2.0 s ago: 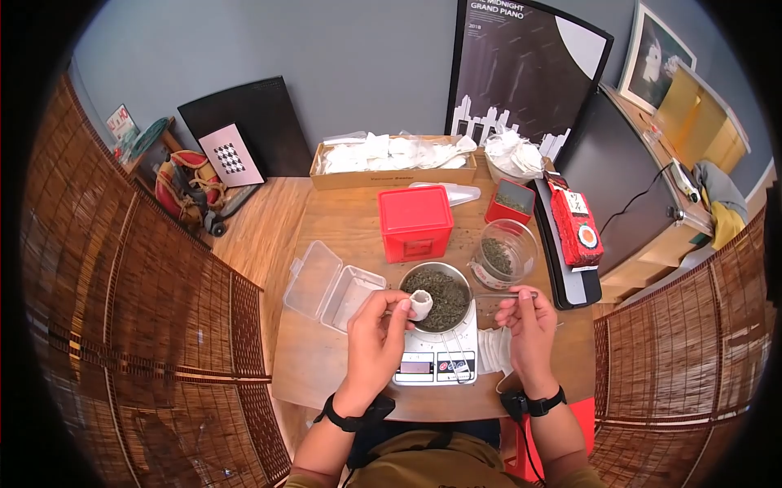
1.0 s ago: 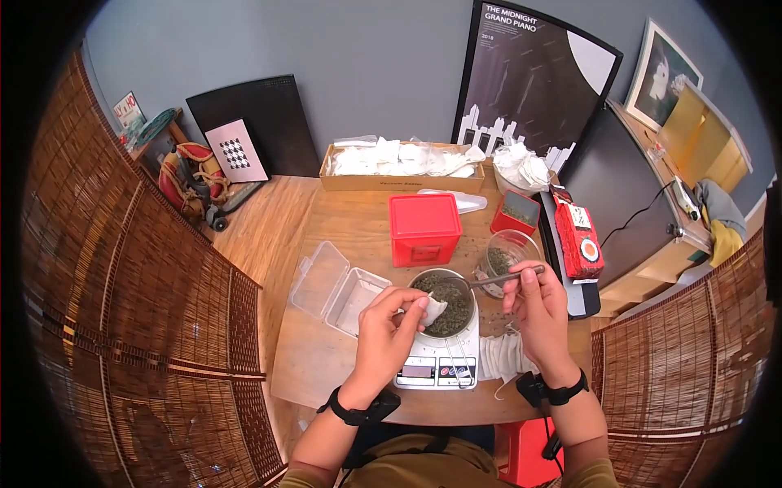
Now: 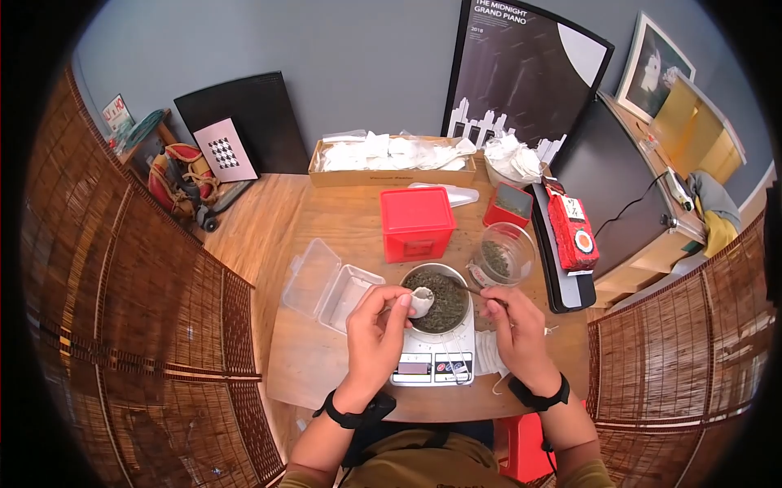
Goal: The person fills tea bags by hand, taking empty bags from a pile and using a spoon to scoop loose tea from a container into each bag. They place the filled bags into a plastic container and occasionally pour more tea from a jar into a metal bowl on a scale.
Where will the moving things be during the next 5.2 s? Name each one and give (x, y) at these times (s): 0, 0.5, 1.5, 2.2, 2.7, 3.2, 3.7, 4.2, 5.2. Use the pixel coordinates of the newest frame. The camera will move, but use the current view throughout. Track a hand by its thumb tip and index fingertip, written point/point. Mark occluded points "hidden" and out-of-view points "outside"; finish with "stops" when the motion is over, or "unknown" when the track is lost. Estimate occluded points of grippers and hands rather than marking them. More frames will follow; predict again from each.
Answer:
metal spoon: (473, 292) (485, 292) (489, 279) (489, 292) (479, 294) (487, 293) (497, 283) (487, 286) (482, 293)
right hand: (495, 301)/(489, 292) (517, 287)/(503, 287) (526, 274)/(510, 270) (519, 302)/(509, 290) (496, 302)/(487, 295) (517, 290)/(503, 288) (537, 275)/(522, 274) (521, 283)/(507, 279) (505, 294)/(494, 289)

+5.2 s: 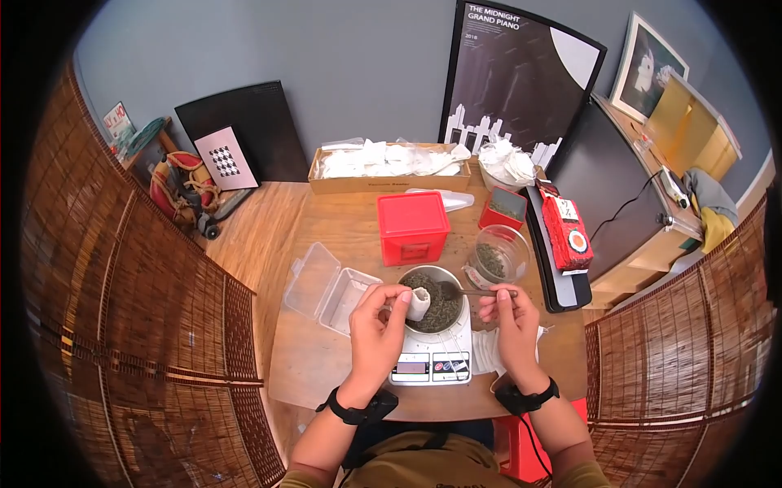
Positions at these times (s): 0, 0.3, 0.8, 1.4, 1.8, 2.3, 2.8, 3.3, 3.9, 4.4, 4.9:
metal spoon: (477, 293) (479, 293) (487, 282) (478, 283) (480, 287) (474, 295) (476, 295) (487, 281) (476, 284) (470, 300) (476, 313)
right hand: (499, 293)/(488, 289) (506, 290)/(492, 288) (523, 277)/(508, 276) (513, 283)/(498, 277) (505, 299)/(497, 289) (491, 297)/(485, 294) (502, 290)/(489, 289) (523, 275)/(509, 275) (507, 285)/(496, 278) (493, 309)/(486, 298) (500, 300)/(491, 306)

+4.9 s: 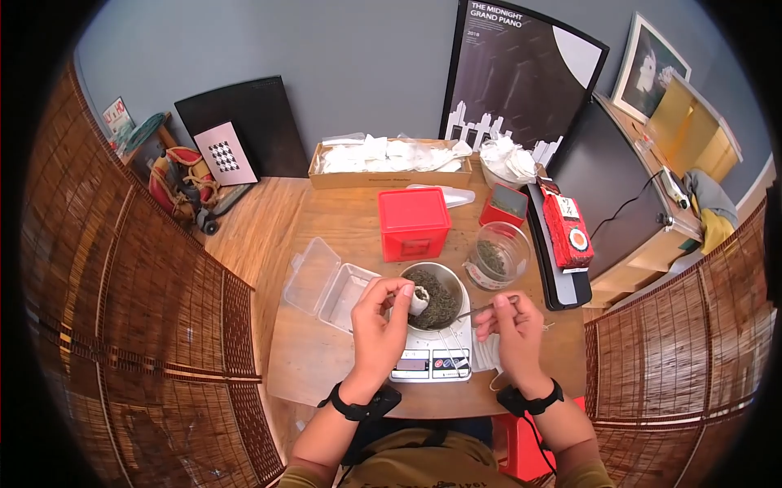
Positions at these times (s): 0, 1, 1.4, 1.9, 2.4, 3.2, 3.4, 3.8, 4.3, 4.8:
white drawstring tea bag: (418, 300) (413, 301) (419, 305) (425, 313) (428, 319) (429, 323) (426, 324) (421, 319) (420, 317) (423, 312)
metal spoon: (477, 310) (470, 290) (476, 297) (485, 298) (492, 309) (533, 361) (532, 359) (506, 344) (468, 307) (478, 298)
left hand: (410, 289)/(411, 285) (402, 291)/(405, 288) (408, 295)/(410, 292) (413, 299)/(414, 297) (420, 306)/(422, 302) (417, 314)/(420, 307) (413, 313)/(416, 307) (409, 303)/(414, 300) stops
right hand: (501, 297)/(492, 303) (497, 280)/(485, 286) (491, 285)/(483, 289) (498, 289)/(494, 290) (507, 322)/(502, 312) (562, 379)/(553, 364) (565, 377)/(553, 361) (540, 351)/(528, 340) (479, 304)/(483, 303) (490, 296)/(489, 297)

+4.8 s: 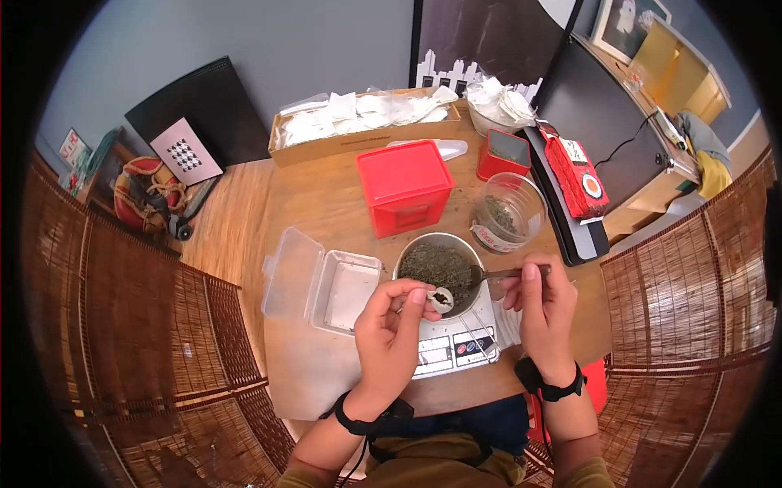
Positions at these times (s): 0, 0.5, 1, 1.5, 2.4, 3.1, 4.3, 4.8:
metal spoon: (503, 273) (503, 264) (512, 258) (519, 256) (524, 280) (505, 261) (520, 264) (515, 290)
left hand: (419, 293)/(425, 287) (419, 287)/(423, 280) (432, 280)/(434, 273) (433, 282)/(433, 271) (431, 284)/(432, 273) (419, 285)/(420, 277) (424, 287)/(427, 276) (425, 285)/(430, 272)
right hand: (519, 269)/(515, 270) (539, 253)/(520, 254) (551, 247)/(532, 249) (567, 240)/(546, 241) (558, 293)/(543, 279) (521, 261)/(514, 257) (557, 262)/(540, 254) (552, 297)/(539, 283)

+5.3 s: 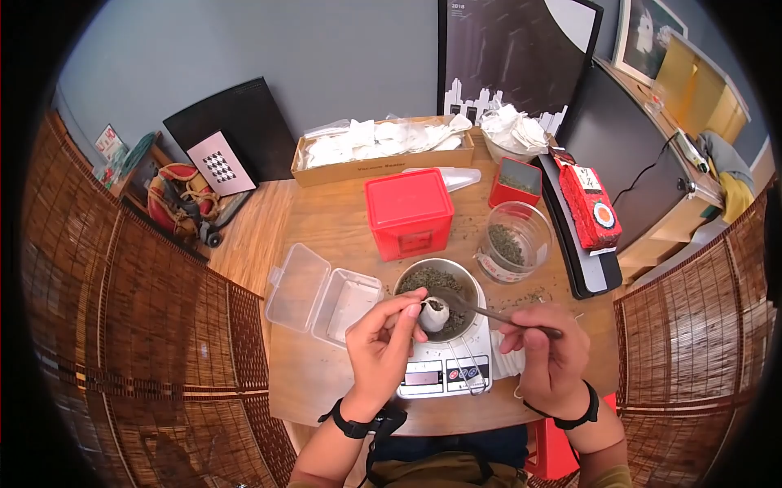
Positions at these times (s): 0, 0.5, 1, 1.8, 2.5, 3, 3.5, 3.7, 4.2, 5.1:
metal spoon: (495, 315) (487, 317) (489, 301) (514, 286) (498, 301) (496, 314) (515, 306) (514, 309) (502, 324) (497, 305)
right hand: (518, 331)/(511, 314) (510, 333)/(507, 317) (508, 312)/(504, 300) (559, 279)/(540, 277) (542, 312)/(527, 299) (544, 331)/(533, 315) (542, 328)/(533, 309) (539, 330)/(529, 314) (528, 343)/(521, 326) (516, 316)/(512, 306)

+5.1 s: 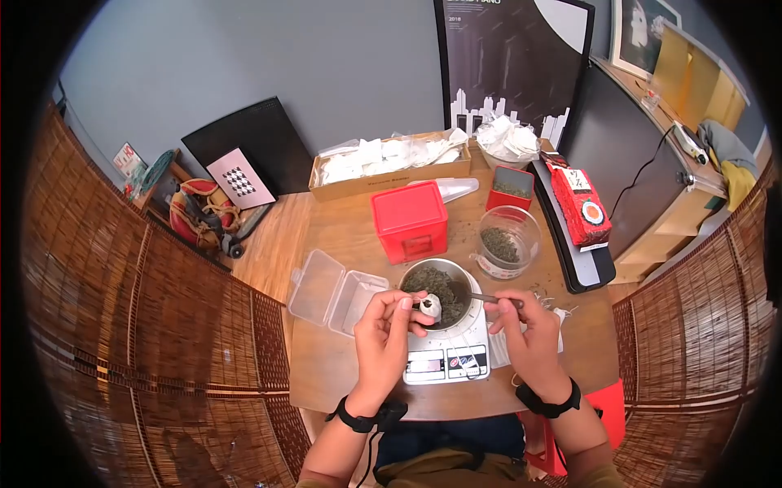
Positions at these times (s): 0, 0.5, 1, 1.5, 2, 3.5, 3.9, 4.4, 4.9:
left hand: (405, 301)/(412, 297) (405, 296)/(412, 293) (412, 289)/(421, 287) (413, 287)/(420, 284) (413, 289)/(420, 287) (415, 296)/(415, 284) (411, 296)/(411, 286) (403, 318)/(407, 300) (407, 313)/(408, 310)
right hand: (500, 306)/(497, 298) (522, 294)/(511, 290) (533, 284)/(518, 281) (516, 306)/(507, 293) (514, 321)/(507, 304) (476, 307)/(473, 294) (423, 317)/(421, 296) stops

